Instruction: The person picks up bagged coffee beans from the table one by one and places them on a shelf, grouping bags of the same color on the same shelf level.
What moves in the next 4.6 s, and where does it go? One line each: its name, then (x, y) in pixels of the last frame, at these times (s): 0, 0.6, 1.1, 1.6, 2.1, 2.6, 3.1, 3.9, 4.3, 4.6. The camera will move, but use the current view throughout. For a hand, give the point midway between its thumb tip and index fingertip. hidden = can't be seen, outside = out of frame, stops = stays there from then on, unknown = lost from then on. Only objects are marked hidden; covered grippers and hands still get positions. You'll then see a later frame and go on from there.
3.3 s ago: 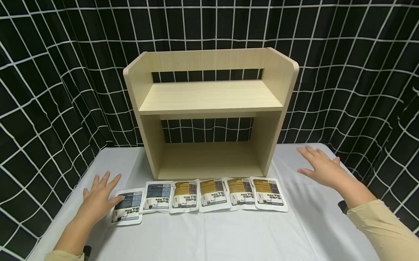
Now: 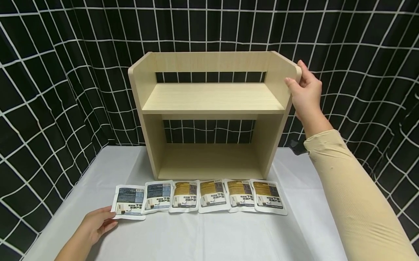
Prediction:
blue and white coffee bag: (129, 202) (126, 201) (121, 197) (123, 193) (125, 185) (130, 180) (132, 176) (140, 167) (142, 163) (145, 158)
left hand: (133, 204) (130, 202) (126, 199) (127, 194) (127, 188) (129, 183) (131, 180) (138, 172) (141, 167) (143, 162)

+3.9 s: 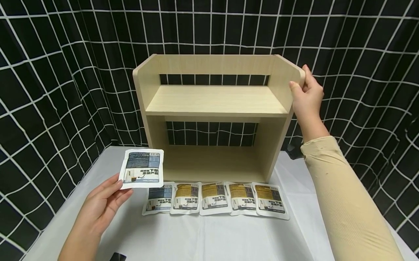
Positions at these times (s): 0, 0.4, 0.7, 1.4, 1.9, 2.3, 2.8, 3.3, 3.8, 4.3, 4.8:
blue and white coffee bag: (143, 168) (145, 163) (148, 159) (152, 151) (155, 144) (158, 136) (164, 127) (165, 117) (166, 111) (166, 106) (167, 102)
left hand: (140, 172) (143, 168) (146, 163) (149, 156) (151, 149) (153, 142) (160, 134) (164, 124) (168, 118) (168, 114) (170, 111)

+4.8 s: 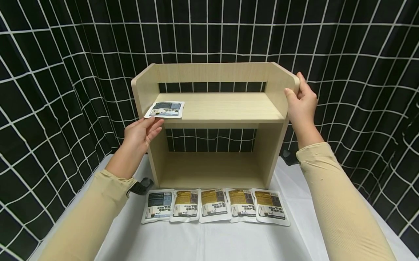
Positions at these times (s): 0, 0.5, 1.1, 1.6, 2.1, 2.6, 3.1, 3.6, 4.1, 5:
left hand: (169, 118) (170, 120) (168, 126) (162, 138) (156, 151) (155, 164) (154, 174) (155, 182) (156, 186) (155, 192)

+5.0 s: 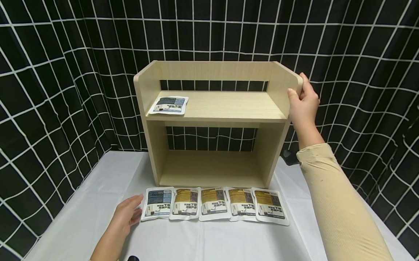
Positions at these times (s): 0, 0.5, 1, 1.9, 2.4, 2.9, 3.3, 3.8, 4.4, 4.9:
blue and white coffee bag: (158, 203) (158, 203) (159, 203) (159, 202) (159, 201) (157, 200) (155, 198) (154, 195) (159, 191) (164, 187)
left hand: (155, 190) (157, 193) (158, 196) (164, 197) (163, 196) (160, 195) (157, 193) (156, 191) (160, 188) (164, 185)

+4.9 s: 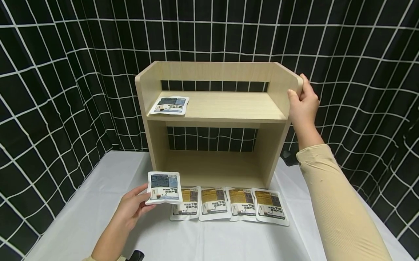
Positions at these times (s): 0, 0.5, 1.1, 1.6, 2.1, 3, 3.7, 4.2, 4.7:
blue and white coffee bag: (164, 187) (169, 185) (176, 180) (181, 176) (185, 172) (194, 159) (202, 149) (203, 140) (207, 131)
left hand: (164, 185) (168, 182) (173, 177) (177, 173) (181, 169) (189, 156) (195, 148) (197, 140) (199, 133)

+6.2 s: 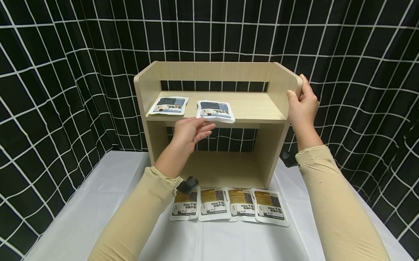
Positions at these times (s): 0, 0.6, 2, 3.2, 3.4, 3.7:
left hand: (213, 119) (217, 119) (174, 144) (164, 142) (166, 140) (167, 137)

